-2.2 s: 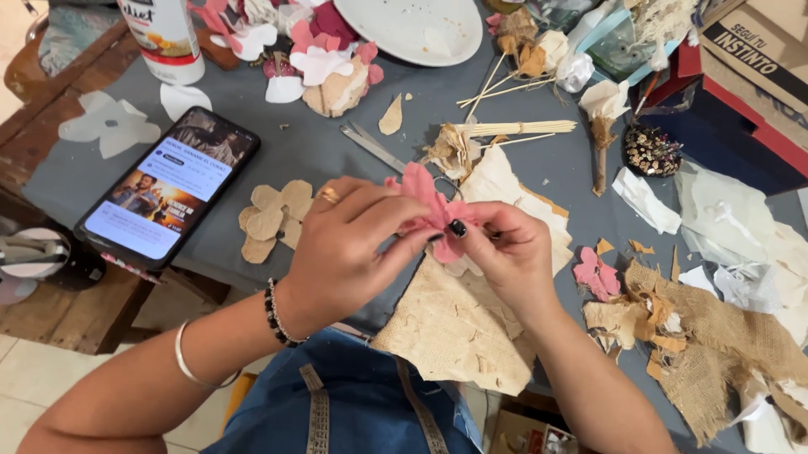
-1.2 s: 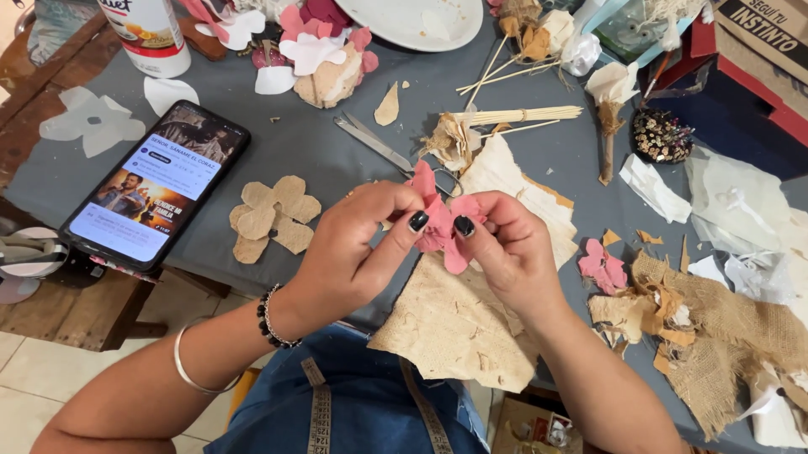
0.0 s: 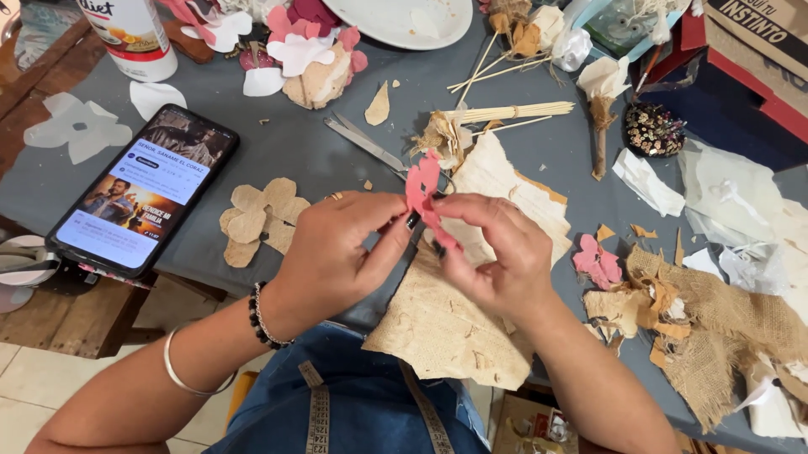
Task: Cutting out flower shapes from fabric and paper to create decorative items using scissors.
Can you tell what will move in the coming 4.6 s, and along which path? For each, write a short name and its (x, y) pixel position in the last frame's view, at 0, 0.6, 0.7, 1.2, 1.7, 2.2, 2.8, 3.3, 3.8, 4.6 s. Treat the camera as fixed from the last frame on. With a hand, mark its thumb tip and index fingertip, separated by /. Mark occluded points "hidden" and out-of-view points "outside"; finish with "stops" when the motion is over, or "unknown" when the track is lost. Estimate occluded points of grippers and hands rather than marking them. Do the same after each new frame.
pink fabric flower cutout: (424, 195) (448, 228) (446, 228) (426, 224) (431, 230) (429, 232) (390, 220) (407, 227) (409, 226) (392, 261)
pink fabric flower cutout: (432, 212) (459, 234) (466, 233) (429, 218) (428, 224) (448, 231) (488, 205) (482, 278) (465, 280) (451, 293)
left hand: (403, 222)/(410, 227) (417, 241)/(436, 235) (416, 239)/(437, 236) (414, 250)/(420, 235) (401, 245)/(426, 251) (395, 238)/(429, 232) (369, 237)/(386, 228) (364, 237)/(382, 251) (332, 207)/(353, 226) (357, 257)/(352, 265)
right hand: (434, 234)/(435, 210) (457, 227)/(455, 227) (470, 219)/(465, 218) (444, 249)/(428, 240) (453, 243)/(449, 242) (488, 215)/(491, 213) (515, 177)/(511, 177) (448, 245)/(426, 204) (442, 238)/(436, 236) (422, 261)/(418, 253)

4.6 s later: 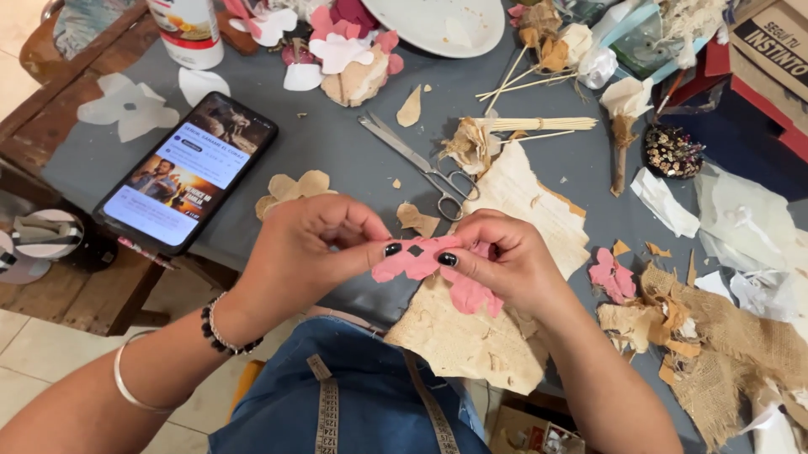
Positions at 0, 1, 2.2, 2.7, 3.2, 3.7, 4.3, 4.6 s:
pink fabric flower cutout: (414, 257) (384, 289) stops
pink fabric flower cutout: (475, 290) (397, 424) (409, 416) (417, 422) (417, 429) (423, 432) stops
left hand: (390, 248)/(386, 255) outside/(419, 397) (429, 426)/(438, 410) (414, 413)/(427, 404) (419, 431)/(420, 437) (418, 442)/(434, 431) (428, 438)/(435, 435) (421, 446)/(431, 426)
right hand: (449, 258)/(444, 249) (421, 436)/(427, 419) (431, 433)/(440, 427) (431, 433)/(436, 423) (434, 424)/(434, 419) (436, 432)/(443, 418) (441, 440)/(449, 427) (438, 437)/(441, 425)

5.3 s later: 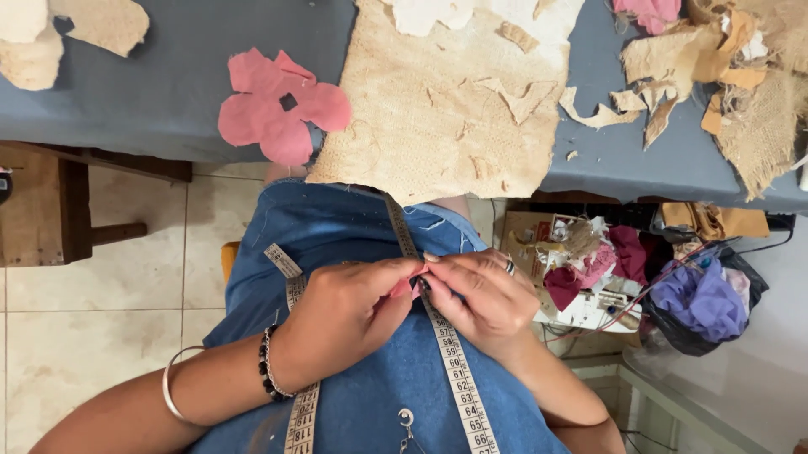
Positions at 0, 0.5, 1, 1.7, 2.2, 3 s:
pink fabric flower cutout: (409, 281) (419, 291) (411, 290) (416, 299) (412, 294) (411, 282)
left hand: (413, 290)/(420, 267) (418, 300)/(428, 274) (411, 297)/(425, 272) (415, 305)/(413, 300) (412, 297)/(413, 280) (411, 290)/(416, 279)
right hand: (425, 280)/(434, 261) (440, 264)/(439, 254) (428, 271)/(430, 264) (465, 243)/(455, 243) (426, 275)/(429, 273) (426, 279)/(432, 266)

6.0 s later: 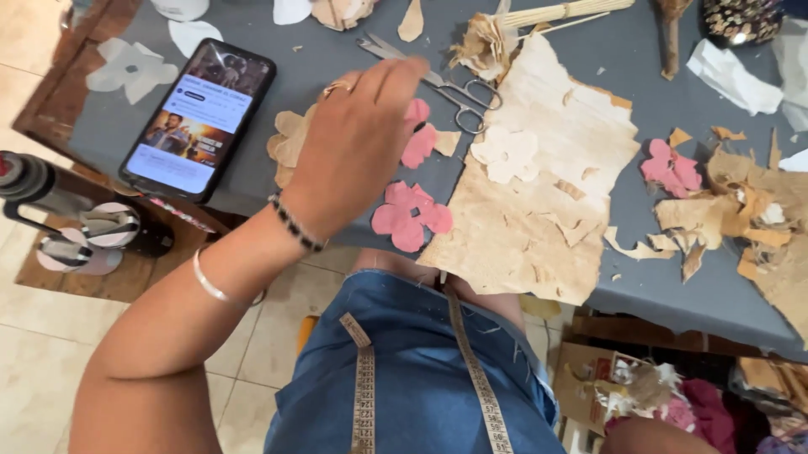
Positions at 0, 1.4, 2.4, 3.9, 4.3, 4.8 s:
pink fabric flower cutout: (410, 214) (426, 295) (451, 322) (445, 333) (448, 332) (440, 345)
left hand: (412, 119)/(417, 94) (410, 298)/(431, 279) (437, 320)/(448, 311) (434, 303)/(446, 297) (438, 304)/(448, 290) (430, 312)/(442, 308)
right hand: (720, 443)/(680, 393) (438, 290)/(440, 276) (455, 327)/(455, 292) (459, 323)/(466, 307) (462, 320)/(467, 310) (457, 335)/(457, 325)

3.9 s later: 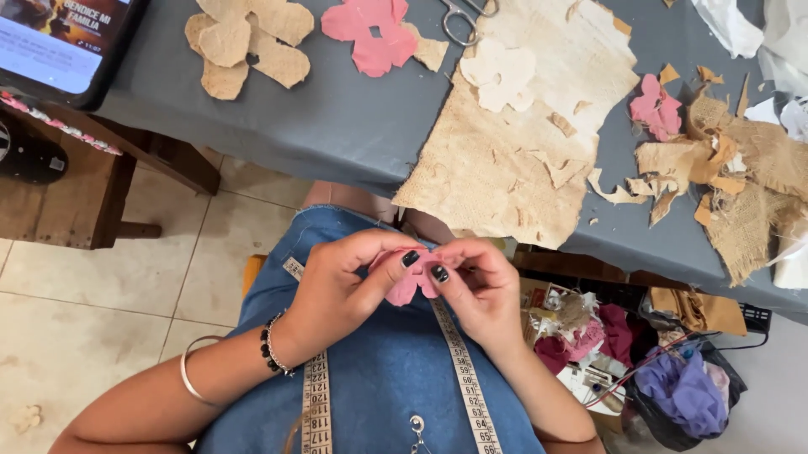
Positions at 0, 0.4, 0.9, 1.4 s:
left hand: (411, 250)/(425, 243) (414, 251)/(426, 235) (406, 259)/(418, 255) (410, 278)/(425, 275)
right hand: (432, 269)/(440, 252) (436, 266)/(441, 255) (431, 283)/(432, 273) (433, 288)/(438, 282)

